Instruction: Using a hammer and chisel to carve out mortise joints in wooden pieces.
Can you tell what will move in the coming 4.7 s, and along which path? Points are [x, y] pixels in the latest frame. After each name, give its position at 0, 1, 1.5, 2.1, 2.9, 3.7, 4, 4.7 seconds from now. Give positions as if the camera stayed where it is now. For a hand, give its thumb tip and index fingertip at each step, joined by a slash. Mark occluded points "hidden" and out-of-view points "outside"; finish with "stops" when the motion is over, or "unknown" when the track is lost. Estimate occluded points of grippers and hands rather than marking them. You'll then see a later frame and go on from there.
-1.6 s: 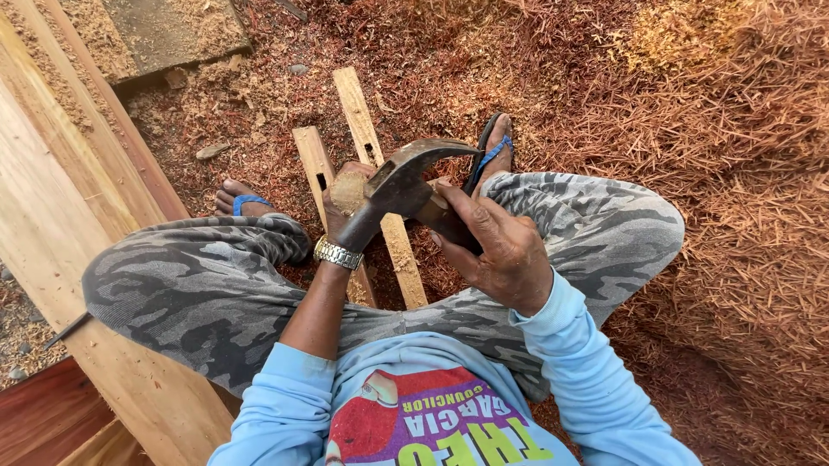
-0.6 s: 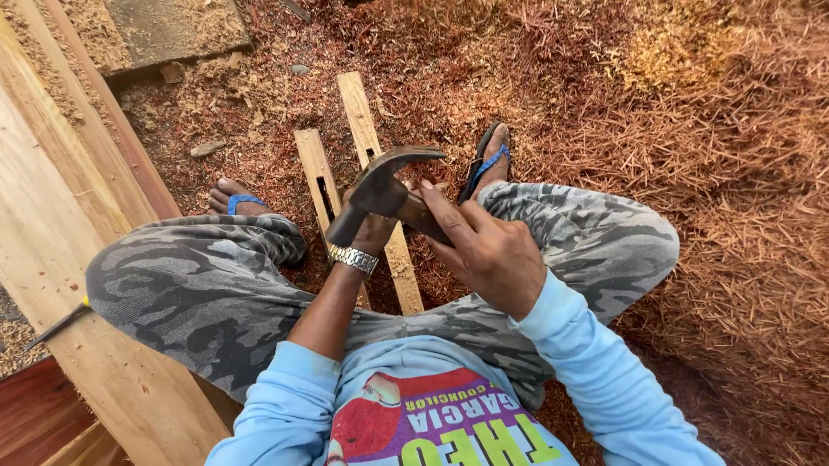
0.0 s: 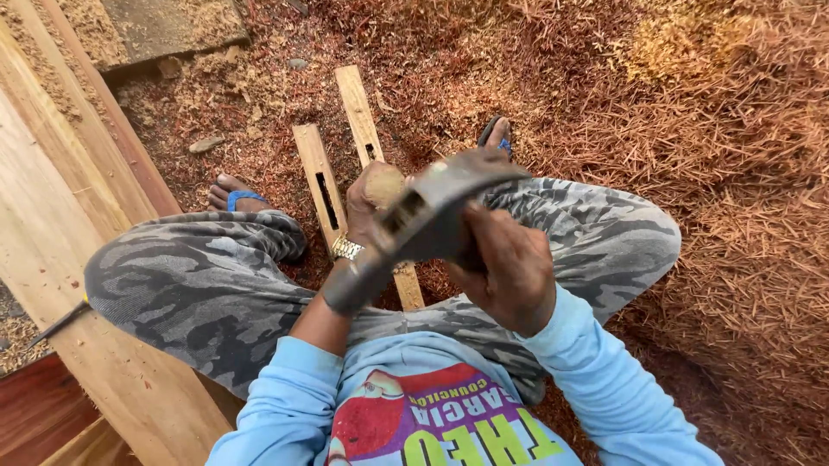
claw hammer: [447, 227] [475, 205] [484, 211] [484, 212] [417, 200] [397, 200] [401, 185] [405, 178]
wooden-handled wide chisel: [383, 189] [355, 186] [353, 190] [359, 195] [343, 181] hidden hidden hidden
left hand: [416, 192]/[405, 184] [391, 176]/[380, 174] [392, 173]/[380, 175] [395, 179]/[383, 182] [344, 175]/[373, 167] [396, 172]/[389, 176] [405, 176]/[397, 165] [404, 167]/[395, 151]
right hand: [435, 249]/[443, 190] [474, 235]/[492, 215] [475, 235]/[499, 219] [474, 236]/[497, 220] [440, 228]/[454, 182] [430, 235]/[415, 170] [421, 221]/[417, 156] [433, 215]/[428, 150]

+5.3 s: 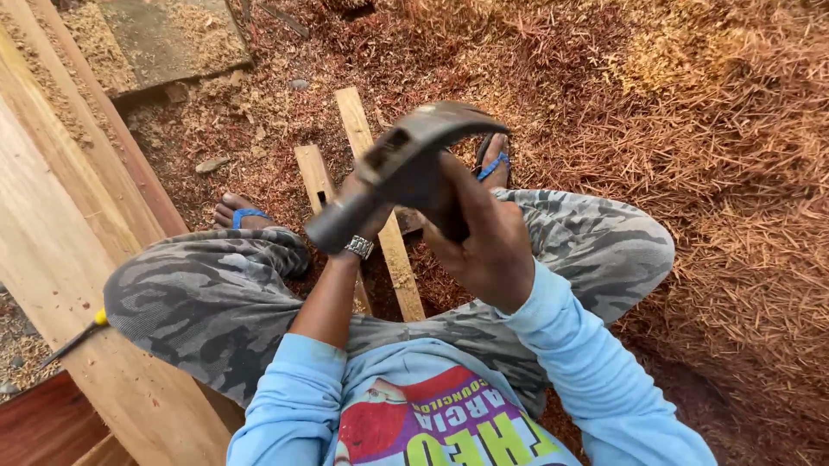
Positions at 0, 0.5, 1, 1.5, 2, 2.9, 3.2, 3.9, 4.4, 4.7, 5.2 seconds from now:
claw hammer: [427, 188] [424, 180] [473, 148] [472, 176] [478, 211] [444, 219] [393, 213] [407, 202] [414, 196] [448, 189] [465, 204]
wooden-handled wide chisel: hidden [384, 175] [355, 119] [351, 175] [349, 189] [364, 194] [364, 189] [371, 176] [376, 175] [352, 128] [355, 159]
left hand: [405, 187]/[393, 178] [409, 187]/[399, 166] [380, 115]/[370, 122] [376, 169]/[370, 173] [391, 182]/[378, 184] [400, 191]/[384, 183] [404, 198]/[392, 180] [407, 190]/[393, 171] [410, 176]/[402, 169] [386, 126]/[376, 128] [392, 160]/[383, 158]
right hand: [420, 234]/[425, 174] [439, 214]/[436, 152] [474, 178]/[475, 137] [466, 195]/[475, 161] [467, 234]/[483, 191] [439, 238]/[453, 200] [427, 237]/[411, 194] [427, 225]/[425, 188] [436, 221]/[440, 188] [454, 225]/[458, 191] [465, 229]/[472, 197]

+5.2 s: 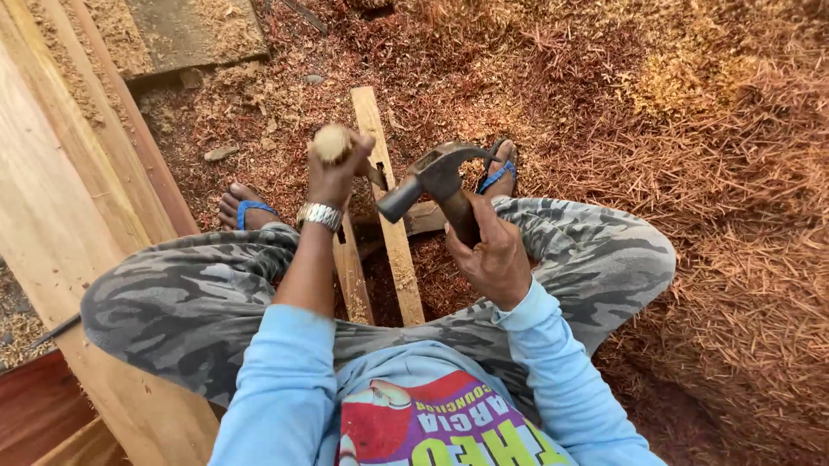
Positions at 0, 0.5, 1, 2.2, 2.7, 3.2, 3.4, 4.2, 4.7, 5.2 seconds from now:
claw hammer: [453, 203] [445, 238] [433, 242] [419, 216] [486, 161] [503, 155] [498, 174] [488, 193] [491, 188] [562, 172]
wooden-handled wide chisel: [346, 154] [367, 168] [369, 200] [386, 191] [354, 125] [426, 249] [350, 152] [87, 301] [88, 284] [88, 284]
yellow-handled narrow chisel: [65, 328] [65, 328] [65, 328] [65, 328] [65, 328] [65, 328] [65, 328] [65, 328] [79, 334] [22, 335]
left hand: [384, 156]/[375, 154] [402, 164]/[385, 160] [400, 205]/[385, 185] [419, 200]/[408, 186] [380, 111]/[367, 118] [432, 251]/[437, 239] [393, 149]/[382, 144] [116, 280]/[127, 255] [167, 306]/[156, 290] [76, 263]/[14, 235]
right hand: [452, 229]/[460, 196] [452, 262]/[453, 228] [437, 263]/[441, 222] [437, 249]/[430, 197] [469, 181]/[479, 153] [479, 174]/[499, 142] [478, 194]/[488, 172] [467, 208]/[475, 196] [475, 202]/[483, 186] [526, 179]/[538, 156]

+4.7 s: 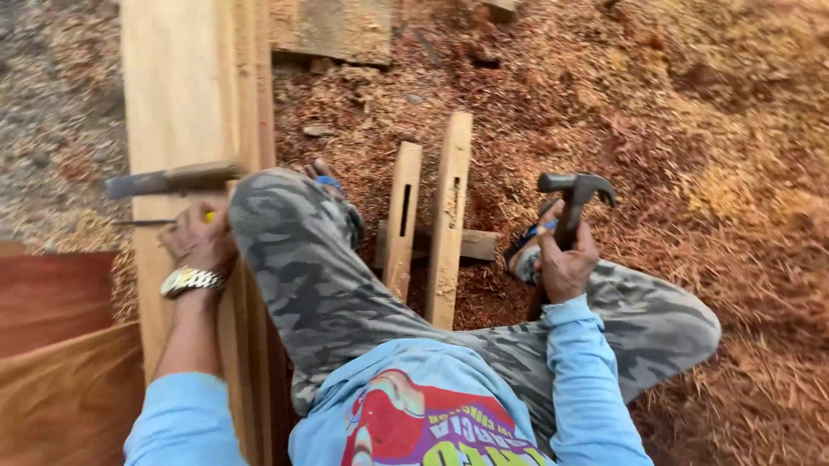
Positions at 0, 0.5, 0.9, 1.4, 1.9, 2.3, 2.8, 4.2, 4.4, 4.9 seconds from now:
claw hammer: [567, 224] [650, 223] [668, 201] [674, 187] [664, 189] [652, 184] [647, 178] [655, 195] [654, 193] [648, 190]
yellow-handled narrow chisel: [181, 220] [361, 148] [514, 135] [512, 152] [525, 124] [514, 109] [494, 100] [525, 119] [511, 142] [515, 111]
left hand: [238, 231]/[235, 214] [318, 135]/[300, 96] [501, 142]/[490, 142] [506, 170]/[482, 178] [523, 146]/[507, 148] [504, 122]/[498, 135] [481, 109]/[480, 130] [509, 148]/[499, 154] [511, 164]/[489, 170] [512, 115]/[499, 131]
right hand: [549, 231]/[560, 220] [617, 219]/[632, 203] [632, 200]/[653, 199] [638, 187]/[656, 185] [626, 191]/[640, 189] [615, 186]/[624, 187] [612, 181]/[619, 179] [626, 194]/[632, 194] [623, 189]/[628, 191] [616, 191]/[622, 192]

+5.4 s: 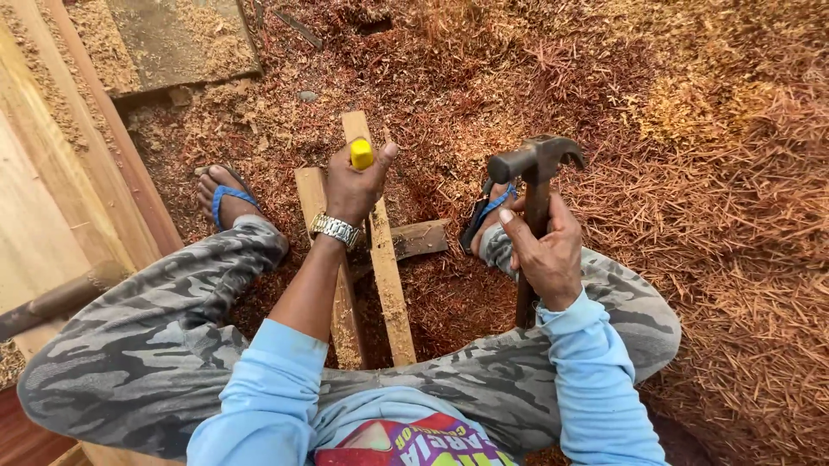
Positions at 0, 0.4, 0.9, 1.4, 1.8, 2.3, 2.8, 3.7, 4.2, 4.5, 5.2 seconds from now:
claw hammer: [536, 205] [544, 220] [545, 240] [516, 273] [496, 288] [407, 255] [413, 264] [505, 328] [473, 349] [470, 341] [460, 329]
yellow-handled narrow chisel: [363, 162] [369, 189] [352, 212] [374, 230] [370, 236] [385, 241] [391, 262] [400, 303] [404, 296] [404, 298] [397, 294]
left hand: [391, 153]/[377, 172] [396, 181]/[382, 194] [386, 198]/[374, 199] [408, 221]/[393, 236] [404, 223]/[391, 237] [407, 235]/[408, 227] [409, 232]/[406, 230] [413, 327]/[428, 310] [411, 316]/[420, 310] [414, 310]/[421, 306] [409, 306]/[421, 296]
right hand: [508, 214]/[517, 210] [512, 230]/[523, 226] [514, 248]/[526, 244] [486, 283]/[495, 277] [468, 306]/[486, 295] [431, 275]/[436, 259] [437, 289]/[442, 268] [475, 322]/[493, 324] [474, 342]/[479, 332] [470, 338]/[472, 326] [458, 339]/[460, 323]

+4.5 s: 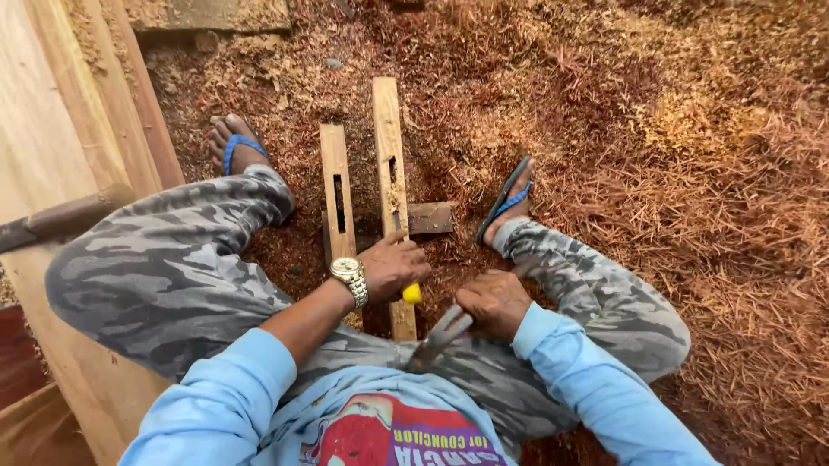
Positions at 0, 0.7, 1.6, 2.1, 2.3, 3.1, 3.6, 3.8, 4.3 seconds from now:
claw hammer: [469, 311] [461, 298] [478, 314] [465, 311] [464, 314] [481, 322] [451, 316] [448, 303] [465, 289]
yellow-handled narrow chisel: [405, 265] [402, 257] [398, 279] [394, 266] [375, 215] [402, 261] [394, 272] [395, 268] [402, 229]
left hand: [415, 277]/[421, 275] [413, 270]/[425, 261] [401, 304]/[417, 298] [402, 288]/[410, 286] [398, 257]/[405, 255] [410, 292]/[424, 278] [403, 283]/[415, 281] [409, 283]/[416, 284] [420, 234]/[427, 227]
right hand: [469, 308]/[473, 295] [458, 307]/[462, 291] [458, 295]/[479, 299] [461, 309]/[468, 300] [460, 314]/[466, 303] [459, 312]/[484, 315] [461, 319]/[468, 303] [461, 316]/[464, 302] [472, 302]/[473, 288]

